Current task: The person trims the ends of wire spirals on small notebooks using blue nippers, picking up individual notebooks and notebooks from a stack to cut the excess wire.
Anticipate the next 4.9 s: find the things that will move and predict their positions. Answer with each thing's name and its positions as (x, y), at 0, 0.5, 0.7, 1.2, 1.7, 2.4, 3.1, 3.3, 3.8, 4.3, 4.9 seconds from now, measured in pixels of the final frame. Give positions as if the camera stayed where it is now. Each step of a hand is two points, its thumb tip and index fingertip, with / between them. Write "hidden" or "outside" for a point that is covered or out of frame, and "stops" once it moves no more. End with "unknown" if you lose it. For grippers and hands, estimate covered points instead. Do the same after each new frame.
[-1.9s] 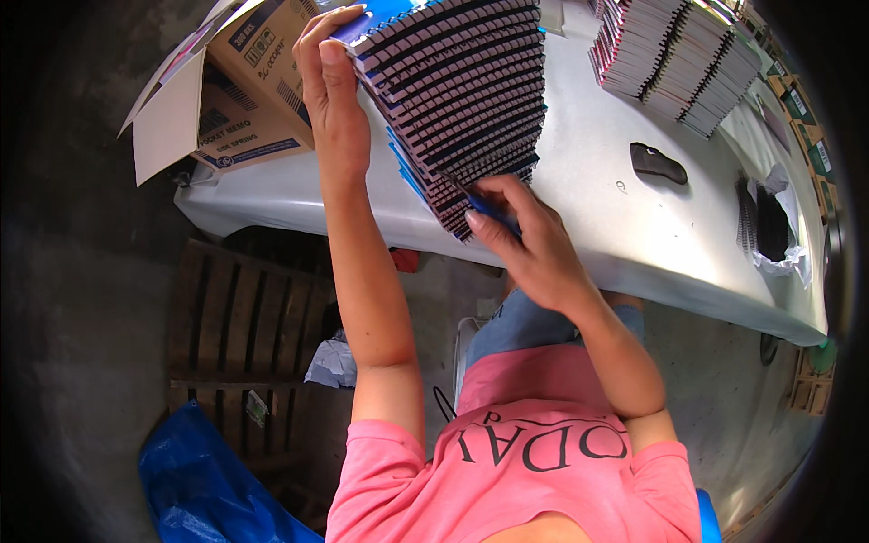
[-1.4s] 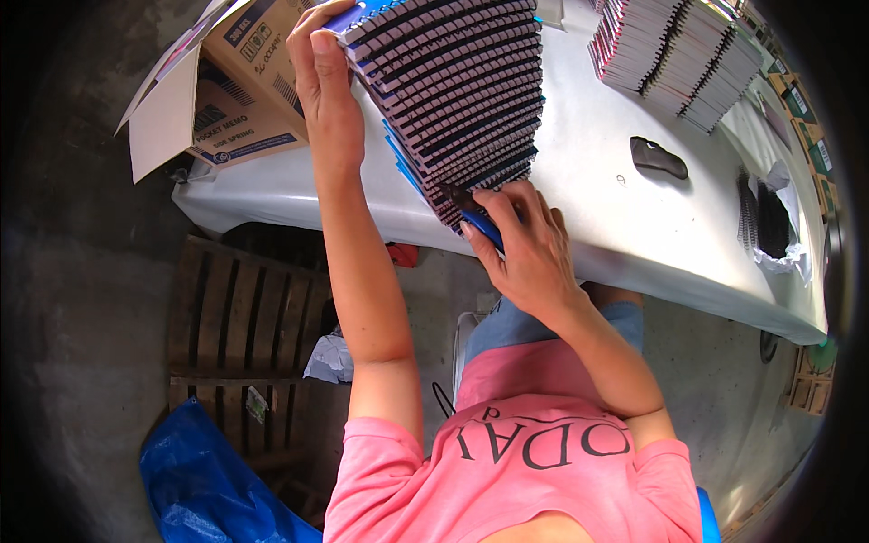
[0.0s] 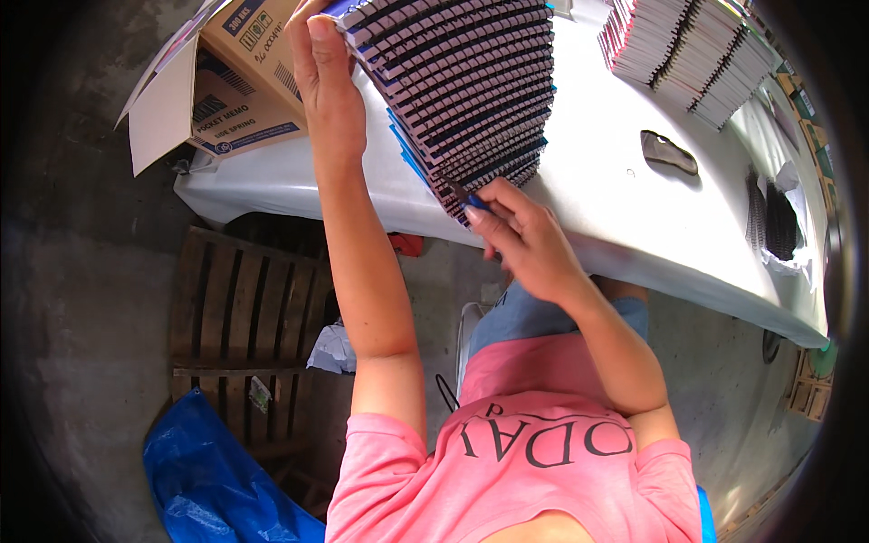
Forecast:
blue-handled nippers: (472, 202) (478, 214) (471, 230) (477, 223) (471, 223) (478, 226) (481, 230) (486, 233) (477, 247) (482, 234) (484, 236)
left hand: (299, 26)/outside (284, 39)/outside (304, 22)/outside (276, 20)/outside (286, 22)/outside (288, 27)/outside (266, 20)/outside outside (291, 36)/outside (266, 39)/outside (258, 38)/outside
right hand: (469, 222)/(474, 196) (475, 221)/(485, 187) (466, 226)/(466, 217) (466, 238)/(474, 199) (468, 232)/(477, 197) (475, 235)/(488, 198) (477, 238)/(490, 205) (481, 240)/(496, 203) (475, 241)/(476, 235) (476, 243)/(489, 207) (474, 243)/(479, 222)

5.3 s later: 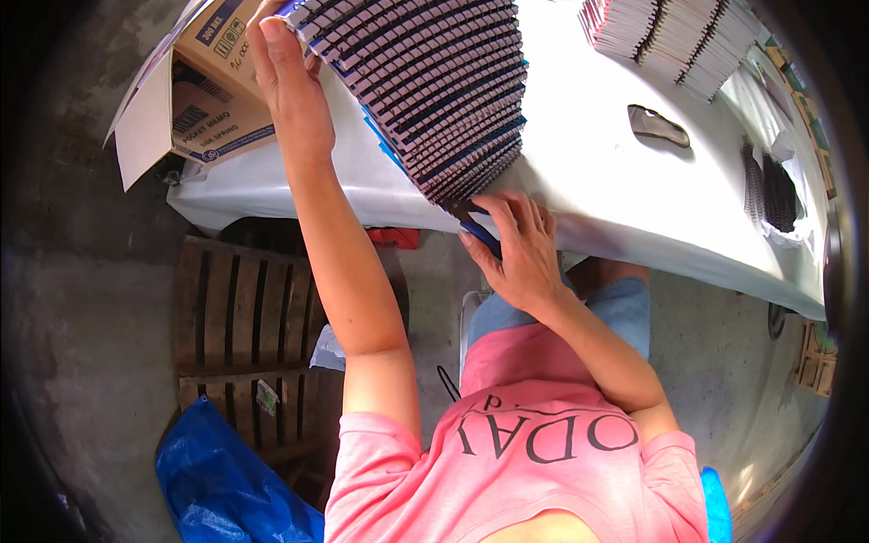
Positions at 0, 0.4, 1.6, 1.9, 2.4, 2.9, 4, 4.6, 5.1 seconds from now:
blue-handled nippers: (475, 228) (473, 223) (482, 231) (479, 231) (495, 228) (489, 244) (493, 242) (491, 232) (507, 241)
left hand: (229, 49)/outside (241, 43)/outside (252, 27)/outside (243, 35)/outside (247, 35)/outside (241, 37)/outside (240, 37)/outside (240, 37)/outside (249, 32)/outside
right hand: (466, 237)/(479, 201) (463, 236)/(466, 218) (470, 241)/(480, 207) (468, 244)/(475, 215) (477, 242)/(490, 214) (469, 237)/(469, 235) (473, 241)/(473, 236) (481, 248)/(490, 223) (498, 250)/(502, 229)

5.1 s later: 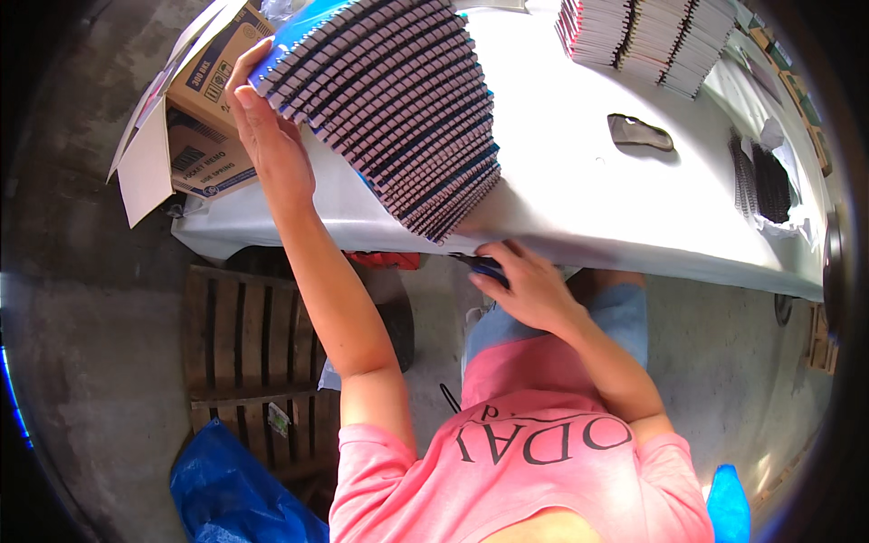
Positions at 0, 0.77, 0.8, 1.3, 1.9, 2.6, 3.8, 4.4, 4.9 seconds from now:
blue-handled nippers: (483, 267) (618, 195) stops
stack of blue spiral notebooks: (395, 114) (402, 99) (400, 99) (451, 86) (456, 87) (465, 97) (444, 98) (437, 98) (444, 106)
left hand: (228, 96)/(256, 44) (371, 142)/(407, 139) (370, 144)/(407, 140) (450, 190)/(436, 181) (440, 204)/(408, 158) (463, 215)/(413, 196) (450, 199)/(408, 146) (445, 221)/(426, 208) (447, 223)/(436, 217)
right hand: (484, 272)/(488, 250) (511, 173)/(496, 162) (506, 167)/(490, 156) (514, 126)/(489, 131) (524, 213)/(532, 141) (530, 225)/(519, 127) (491, 164)/(522, 63) (486, 218)/(526, 135) (496, 206)/(517, 131)

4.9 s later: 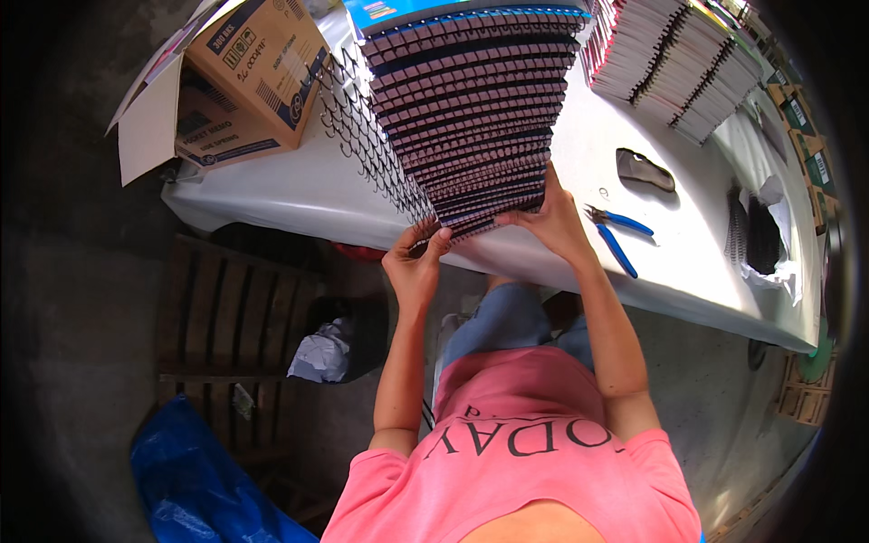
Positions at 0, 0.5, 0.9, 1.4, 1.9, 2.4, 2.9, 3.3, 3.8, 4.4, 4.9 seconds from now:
blue-handled nippers: (614, 232) (605, 229) (502, 270) (474, 264) (482, 264) (469, 257) (470, 256) (485, 255) (477, 255) (478, 256) (470, 251)
left hand: (445, 229)/(434, 221) (438, 240)/(431, 223) (441, 244)/(429, 223) (444, 248)/(431, 223) (442, 246)/(424, 220) (443, 248)/(409, 214) (443, 248)/(411, 214) (413, 247)/(421, 224) (428, 230)/(429, 225) (432, 234)/(433, 226) (433, 237)/(434, 228)
right hand: (497, 220)/(529, 150) (597, 248)/(625, 207) (518, 280)/(523, 244) (483, 274)/(489, 242) (492, 271)/(503, 245) (482, 267)/(493, 237) (475, 268)/(490, 243) (484, 263)/(500, 234) (480, 262)/(496, 231) (480, 262)/(496, 235) (474, 261)/(485, 235)

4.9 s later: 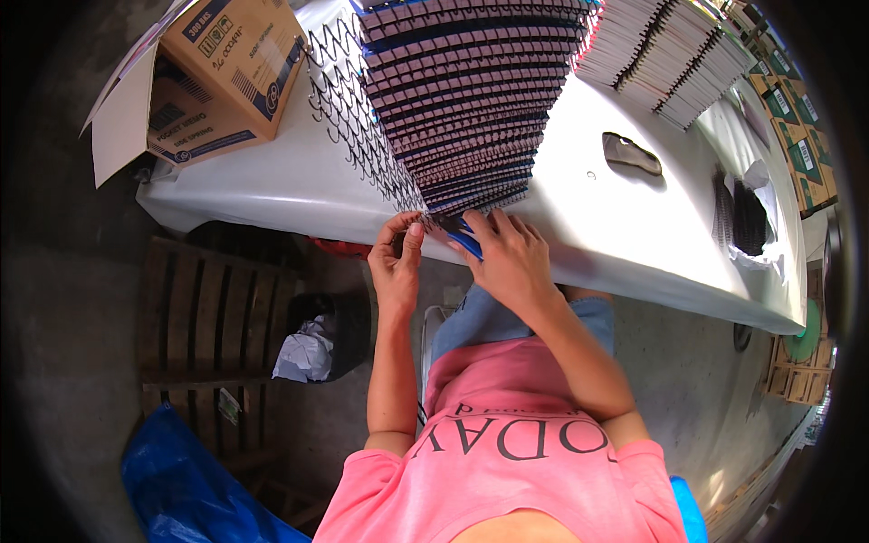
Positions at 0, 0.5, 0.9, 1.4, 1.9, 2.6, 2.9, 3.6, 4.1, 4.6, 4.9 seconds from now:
blue-handled nippers: (462, 236) (473, 231) (455, 227) (470, 229) (449, 224) (460, 222) (457, 220) (463, 212) (467, 211) (458, 211) (458, 208)
bunch of black wire offcuts: (398, 243) (393, 240) (388, 229) (387, 231) (387, 233) (385, 222) (385, 224) (385, 221) (408, 230) (389, 216) (388, 217)
left hand: (418, 224)/(418, 215) (369, 221)/(395, 212) (402, 202)/(407, 195) (404, 203)/(406, 196) (403, 207)/(408, 200) (396, 196)/(407, 198) (403, 196)/(412, 195) (407, 195)/(407, 186) (397, 198)/(408, 192) (402, 190)/(409, 185) (398, 191)/(404, 187)
right hand: (462, 249)/(472, 221) (473, 242)/(484, 205) (459, 240)/(468, 207) (474, 240)/(479, 202) (461, 234)/(465, 208) (461, 233)/(470, 196) (457, 232)/(465, 197) (462, 226)/(472, 190) (474, 230)/(474, 195) (457, 224)/(470, 187) (457, 223)/(462, 189)

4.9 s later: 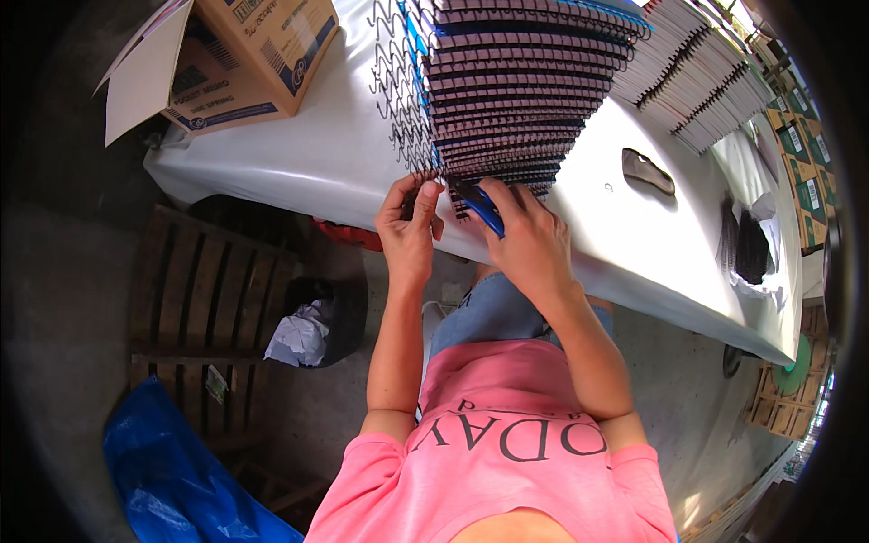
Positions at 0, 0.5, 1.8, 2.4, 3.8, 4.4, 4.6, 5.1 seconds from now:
blue-handled nippers: (479, 205) (566, 244) (500, 208) (482, 200) (509, 204) (554, 333) (544, 302) hidden
bunch of black wire offcuts: (409, 206) (316, 311) hidden hidden hidden hidden hidden hidden
left hand: (423, 181)/(427, 178) (302, 296)/(306, 290) (428, 146)/(412, 133) (430, 169)/(424, 157) (403, 175)/(422, 163) (414, 191)/(407, 209) (386, 221)/(384, 227) (385, 208)/(382, 219)
right hand: (477, 219)/(486, 187) (554, 260)/(561, 227) (496, 223)/(508, 180) (482, 219)/(499, 183) (497, 214)/(511, 177) (559, 344)/(554, 319) (543, 310)/(546, 287) (544, 283)/(550, 263)

